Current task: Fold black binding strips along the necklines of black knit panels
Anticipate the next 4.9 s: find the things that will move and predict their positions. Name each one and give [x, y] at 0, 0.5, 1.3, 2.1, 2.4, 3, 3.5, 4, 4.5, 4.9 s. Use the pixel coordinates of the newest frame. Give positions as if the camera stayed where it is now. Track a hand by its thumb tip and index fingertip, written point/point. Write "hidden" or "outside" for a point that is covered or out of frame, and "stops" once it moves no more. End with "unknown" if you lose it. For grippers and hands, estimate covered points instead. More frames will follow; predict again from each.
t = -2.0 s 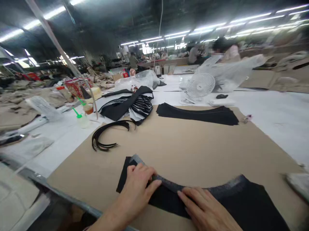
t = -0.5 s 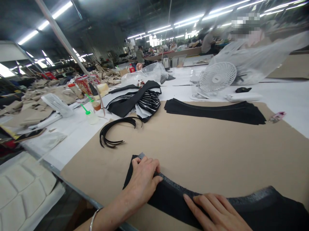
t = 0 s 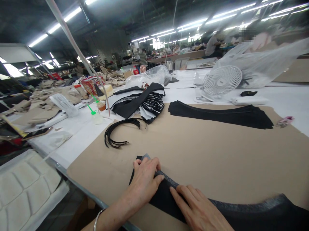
black knit panel with neckline binding: [186, 212] [183, 210] [180, 206] [176, 203] [174, 199] [173, 197] [172, 195] [174, 197] [172, 194] [169, 195]
left hand: [159, 176]/[160, 173] [150, 169]/[155, 164] [146, 167]/[151, 160] [147, 165]/[149, 157] [147, 164]/[147, 155] [140, 168]/[149, 164] [140, 167]/[150, 163] [144, 161]/[153, 155] [142, 163]/[149, 161] [145, 161]/[151, 165]
right hand: [186, 204]/[171, 190] [183, 203]/[170, 187] [181, 198]/[171, 186] [180, 193]/[169, 187] [158, 187]/[152, 173] [160, 186]/[152, 173] [159, 185]/[152, 173] [158, 178]/[152, 170] [157, 170]/[153, 166] [157, 168]/[153, 168]

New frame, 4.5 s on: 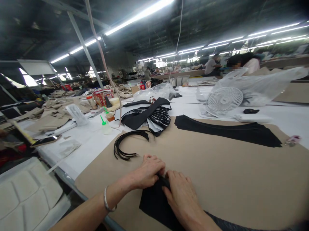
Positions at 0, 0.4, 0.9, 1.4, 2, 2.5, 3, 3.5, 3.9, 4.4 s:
left hand: [155, 177]/[162, 176] [158, 176]/[164, 180] [157, 175]/[164, 182] [151, 174]/[162, 178] [150, 180]/[159, 179] [150, 178]/[158, 177] [152, 167]/[158, 166] [155, 167]/[158, 170] [156, 166]/[159, 172] [155, 168]/[159, 166]
right hand: [170, 187]/[166, 182] [170, 184]/[166, 184] [171, 188]/[164, 188] [171, 193]/[164, 188] [165, 187]/[158, 179] [169, 188]/[159, 176] [170, 189]/[160, 180] [172, 190]/[160, 179] [172, 190]/[160, 180] [172, 189]/[161, 182]

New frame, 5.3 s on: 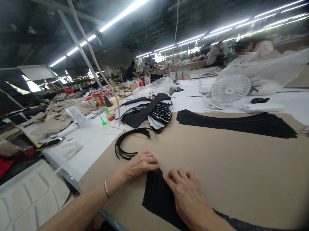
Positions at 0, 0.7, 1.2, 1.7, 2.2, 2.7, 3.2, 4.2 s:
black knit panel with neckline binding: [192, 214] [190, 209] [188, 208] [181, 203] [178, 200] [179, 199] [177, 200] [173, 198]
left hand: [156, 168]/[159, 170] [152, 161]/[157, 159] [149, 176]/[158, 173] [148, 178]/[157, 171] [150, 180]/[156, 172] [151, 180]/[156, 171] [150, 180]/[156, 172] [148, 181]/[152, 173]
right hand: [176, 190]/[164, 180] [169, 186]/[163, 179] [165, 182]/[158, 174] [156, 164]/[156, 166] [160, 162]/[158, 167] [157, 161]/[156, 166] [163, 169]/[155, 169] [154, 161]/[158, 169]

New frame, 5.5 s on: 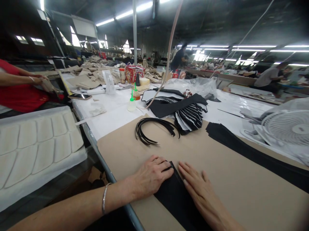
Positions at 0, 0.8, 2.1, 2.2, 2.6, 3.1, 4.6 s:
black knit panel with neckline binding: [192, 213] [192, 211] [188, 209] [188, 211] [204, 228] outside outside
left hand: [167, 177]/[174, 172] [167, 176]/[172, 172] [166, 177]/[173, 170] [166, 176]/[173, 170] [165, 172]/[174, 173] [167, 172]/[172, 174] [183, 191]/[194, 197]
right hand: [185, 181]/[177, 167] [174, 180]/[170, 166] [172, 181]/[168, 164] [171, 179]/[168, 163] [194, 192]/[190, 176] [193, 196]/[192, 192] [201, 206]/[199, 202]

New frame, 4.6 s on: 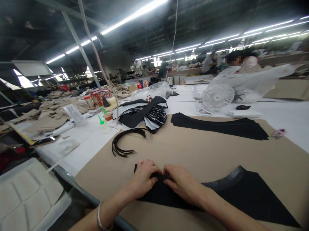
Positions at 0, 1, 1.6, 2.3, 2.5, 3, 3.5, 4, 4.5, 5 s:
black knit panel with neckline binding: [186, 196] [183, 197] [188, 202] [192, 203] [190, 203] [195, 217] [200, 220] [205, 221] outside outside
left hand: [155, 177]/[163, 178] [154, 189]/[165, 182] [165, 187]/[175, 183] [169, 195]/[178, 187] [165, 198]/[178, 190] [179, 202]/[191, 201] [186, 208]/[197, 206] [187, 228]/[204, 212] [197, 222]/[208, 216] outside/[217, 225]
right hand: [169, 181]/[167, 179] [171, 183]/[172, 189] [175, 191]/[176, 186] [189, 192]/[187, 198] [191, 197]/[187, 200] [196, 210]/[194, 203] [211, 211]/[208, 207] [216, 214]/[216, 222] [220, 227]/outside outside

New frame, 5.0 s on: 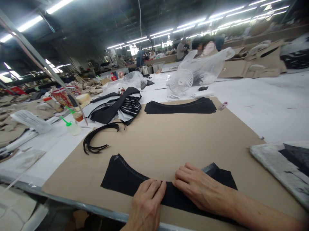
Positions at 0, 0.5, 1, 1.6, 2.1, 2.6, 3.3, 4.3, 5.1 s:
black knit panel with neckline binding: [168, 194] [171, 195] [172, 197] [173, 197] [173, 198] [173, 197] [173, 197] [174, 197] [172, 196]
left hand: [157, 197]/[168, 183] [159, 197]/[171, 184] [175, 189]/[187, 184] [175, 189]/[188, 184] [175, 202]/[189, 186] [179, 199]/[193, 186] [189, 190]/[206, 184] [198, 194]/[206, 181] [206, 187]/[216, 183]
right hand: [181, 187]/[180, 192] [186, 189]/[187, 189] [191, 190]/[190, 187] [197, 188]/[193, 185] [201, 188]/[203, 194] [207, 189]/[207, 190] [209, 190]/[207, 184] [220, 186]/[219, 189] [223, 184]/[219, 179]

